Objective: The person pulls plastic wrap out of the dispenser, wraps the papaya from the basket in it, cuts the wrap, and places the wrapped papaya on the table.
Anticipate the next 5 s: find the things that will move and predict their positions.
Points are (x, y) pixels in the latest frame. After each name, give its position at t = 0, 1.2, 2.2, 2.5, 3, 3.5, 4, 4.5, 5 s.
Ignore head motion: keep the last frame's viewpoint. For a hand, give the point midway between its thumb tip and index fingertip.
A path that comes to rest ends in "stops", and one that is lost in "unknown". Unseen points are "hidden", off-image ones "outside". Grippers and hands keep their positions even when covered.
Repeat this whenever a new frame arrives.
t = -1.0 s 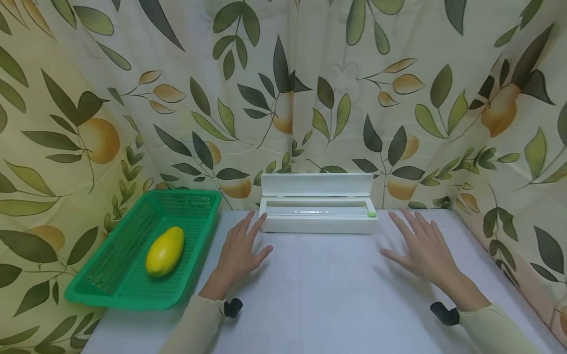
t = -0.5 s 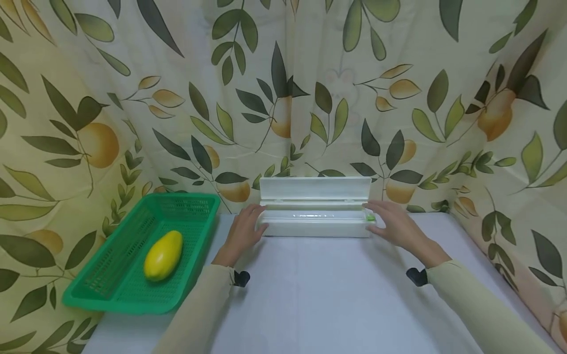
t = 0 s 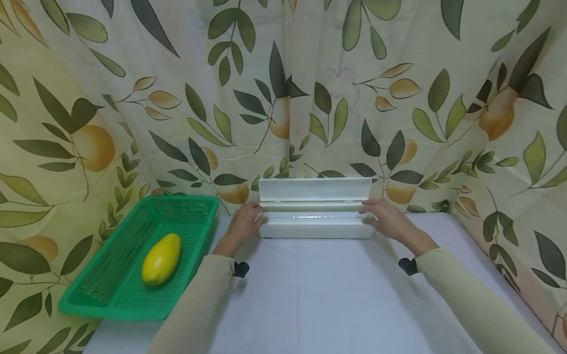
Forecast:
clear plastic wrap sheet: (315, 216) (315, 216) (314, 215) (315, 214) (315, 213) (316, 210) (317, 204) (317, 200) (318, 195)
left hand: (277, 215) (275, 210) (276, 206) (276, 206) (274, 202) (272, 195) (270, 188) (268, 179) (265, 171)
right hand: (371, 218) (373, 207) (372, 215) (371, 212) (374, 204) (379, 194) (385, 186) (389, 176) (394, 166)

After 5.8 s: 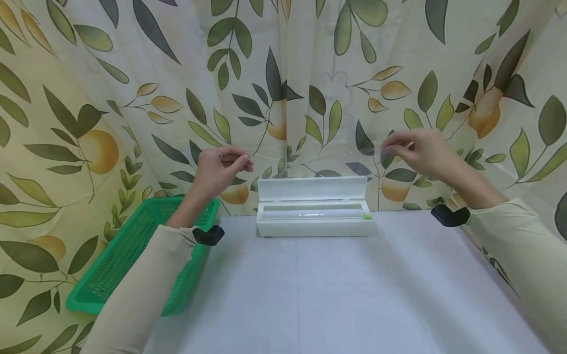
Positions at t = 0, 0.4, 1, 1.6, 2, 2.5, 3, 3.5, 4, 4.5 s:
clear plastic wrap sheet: (315, 188) (317, 185) (318, 185) (319, 186) (320, 202) (322, 249) (320, 278) (319, 287) stops
left hand: (260, 158) (258, 154) (255, 153) (249, 157) (245, 191) (249, 272) (258, 336) (263, 348) (271, 346) (272, 345)
right hand: (394, 150) (399, 147) (410, 146) (418, 148) (432, 186) (434, 281) (415, 340) (407, 345) (398, 337) (394, 342)

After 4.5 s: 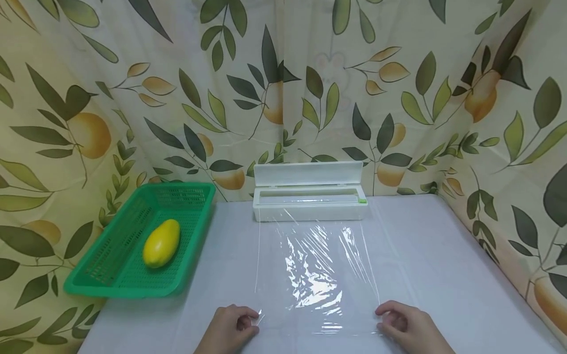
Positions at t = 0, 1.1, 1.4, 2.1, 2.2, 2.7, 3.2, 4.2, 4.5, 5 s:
yellow papaya: (161, 244) (161, 244) (161, 244) (161, 244) (161, 244) (161, 244) (161, 244) (170, 239) (168, 240) (165, 213)
left hand: (270, 325) (270, 323) (270, 323) (269, 316) (266, 308) (216, 227) (182, 220) (181, 234) (179, 234) (176, 209)

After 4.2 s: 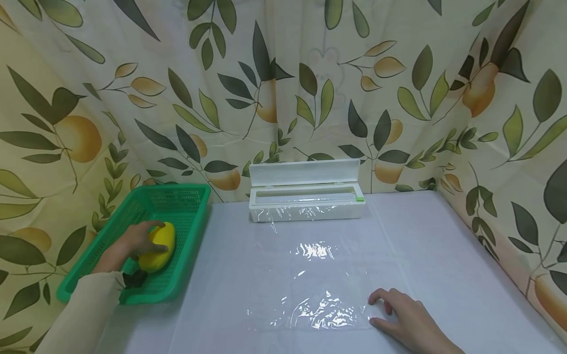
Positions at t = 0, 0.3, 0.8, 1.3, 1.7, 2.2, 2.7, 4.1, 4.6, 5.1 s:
yellow papaya: (158, 247) (156, 247) (152, 220) (203, 193) (268, 211) (310, 240) (314, 255) (307, 249) stops
left hand: (175, 236) (174, 237) (169, 212) (218, 191) (281, 211) (321, 243) (327, 258) (280, 293) (265, 324) (263, 309)

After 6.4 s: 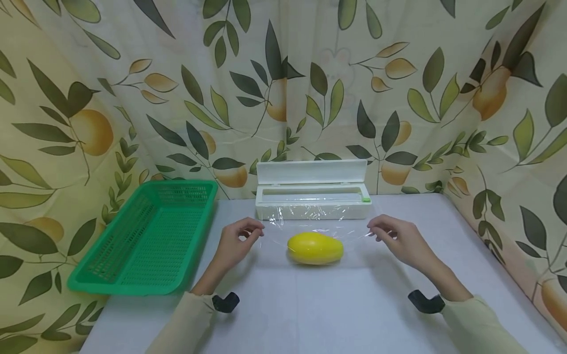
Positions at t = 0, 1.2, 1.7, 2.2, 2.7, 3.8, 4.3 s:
left hand: (272, 229) (280, 232) (281, 241) (281, 239) (276, 237) (316, 248) (316, 235)
right hand: (380, 230) (367, 236) (362, 242) (362, 241) (370, 238) (336, 248) (335, 233)

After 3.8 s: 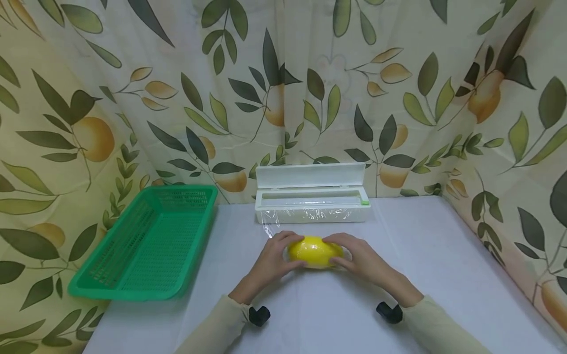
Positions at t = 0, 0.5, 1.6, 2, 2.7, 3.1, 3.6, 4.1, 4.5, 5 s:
yellow papaya: (315, 252) (315, 245) (314, 238) (314, 235) (314, 231) (314, 229) stops
clear plastic wrap sheet: (315, 245) (315, 240) (314, 234) (314, 233) (314, 229) (314, 226) (315, 224) stops
left hand: (315, 251) (315, 238) (317, 235) (316, 235) (317, 231) (317, 227) stops
right hand: (335, 250) (334, 236) (332, 236) (332, 232) (330, 232) (331, 227) (332, 224) (332, 223) (344, 218) (367, 207)

